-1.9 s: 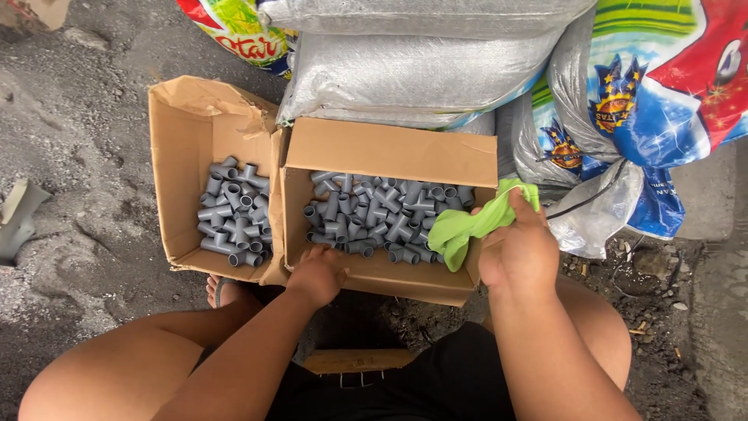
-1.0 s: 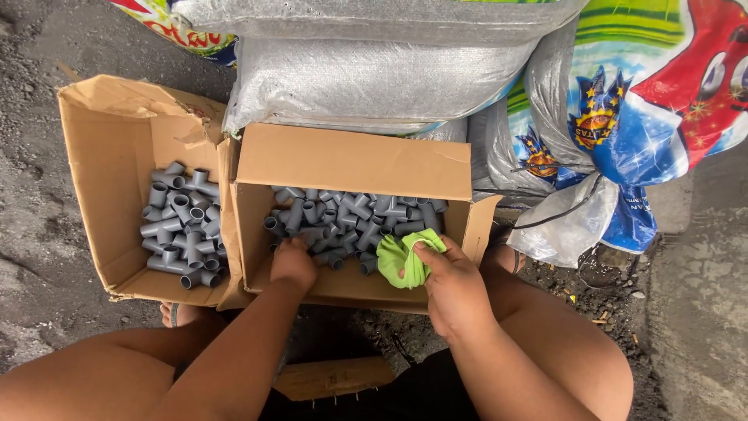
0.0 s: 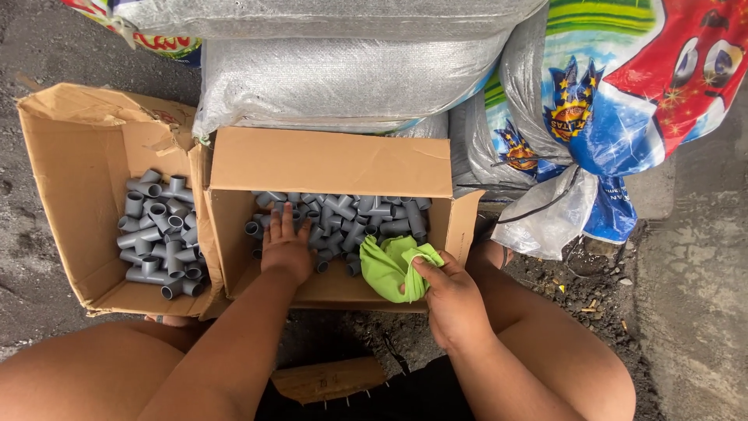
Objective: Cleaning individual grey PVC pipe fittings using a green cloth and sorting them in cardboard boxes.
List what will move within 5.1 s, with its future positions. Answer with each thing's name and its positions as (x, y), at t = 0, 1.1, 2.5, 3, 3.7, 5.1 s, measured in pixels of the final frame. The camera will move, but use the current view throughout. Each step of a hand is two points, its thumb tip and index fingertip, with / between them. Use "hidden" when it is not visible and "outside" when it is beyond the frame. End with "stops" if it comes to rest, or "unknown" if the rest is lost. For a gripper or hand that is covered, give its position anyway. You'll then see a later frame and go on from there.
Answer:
green cloth: (396, 267) (382, 271) (326, 327) (328, 357) (321, 393) (319, 350)
grey PVC tee fitting: hidden (297, 240) (301, 314) (272, 373) (278, 400) (300, 305)
left hand: (313, 249)/(305, 219) (300, 238)/(299, 226) (298, 318)/(312, 311) (286, 394)/(288, 371) (274, 412)/(290, 384) (280, 314)/(302, 285)
right hand: (416, 257)/(411, 251) (387, 262)/(385, 246) (324, 323)/(317, 299) (299, 391)/(288, 351) (320, 402)/(321, 365) (336, 341)/(324, 323)

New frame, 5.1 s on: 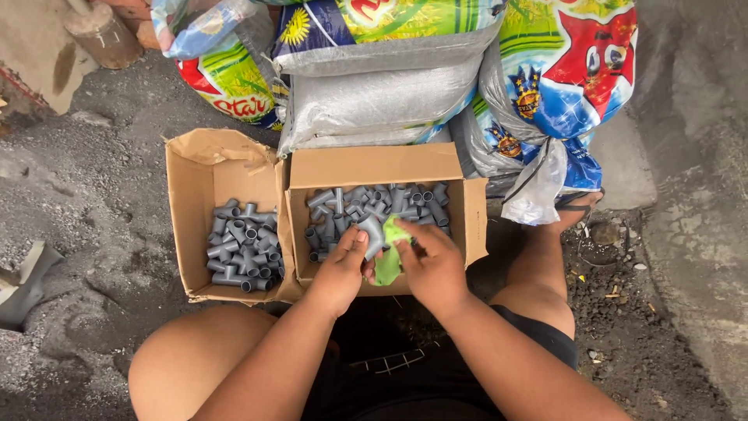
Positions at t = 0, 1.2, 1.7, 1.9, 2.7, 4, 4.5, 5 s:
green cloth: (390, 249) (368, 252) (367, 269) (376, 261) (370, 266) (366, 272) (377, 264) (371, 269)
grey PVC tee fitting: (370, 235) (349, 249) (362, 250) (355, 254) (354, 254) (356, 248) (356, 254) (356, 255)
left hand: (360, 234)/(369, 227) (337, 250)/(358, 247) (341, 253)/(360, 256) (342, 253)/(362, 256) (345, 256)/(361, 252) (352, 254)/(365, 254) stops
right hand: (401, 245)/(393, 225) (369, 271)/(366, 243) (367, 285)/(359, 260) (378, 270)/(376, 243) (374, 280)/(368, 253) (375, 279)/(368, 254) (382, 266)/(381, 239) (377, 275)/(371, 251)

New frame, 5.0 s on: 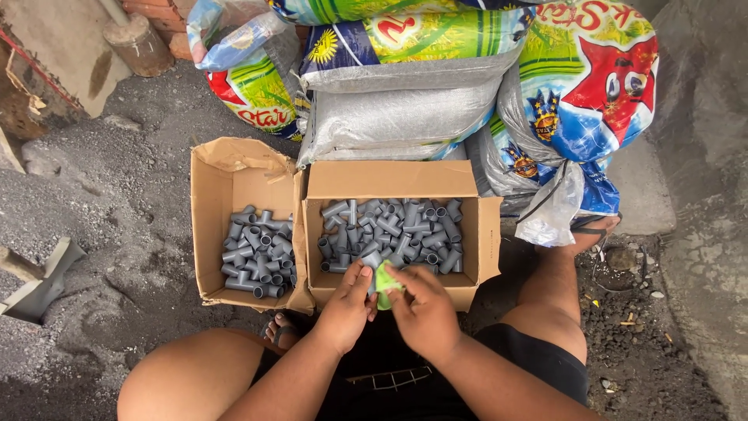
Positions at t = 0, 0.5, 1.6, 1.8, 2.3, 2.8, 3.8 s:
green cloth: (387, 284) (383, 289) (395, 277) (393, 284) (404, 275) stops
grey PVC tee fitting: (372, 269) (371, 279) (379, 270) (379, 271) (380, 269) (392, 279) (382, 282)
left hand: (368, 270)/(380, 266) (373, 270)/(373, 258) (383, 283)/(385, 253) (380, 282)/(384, 252) (381, 278)/(384, 251) (385, 285)/(391, 256) (390, 291)/(386, 277)
right hand: (392, 290)/(388, 266) (392, 294)/(385, 273) (402, 288)/(395, 265) (402, 287)/(394, 265) (415, 275)/(410, 256) (413, 271)/(408, 251) (410, 282)/(407, 263)

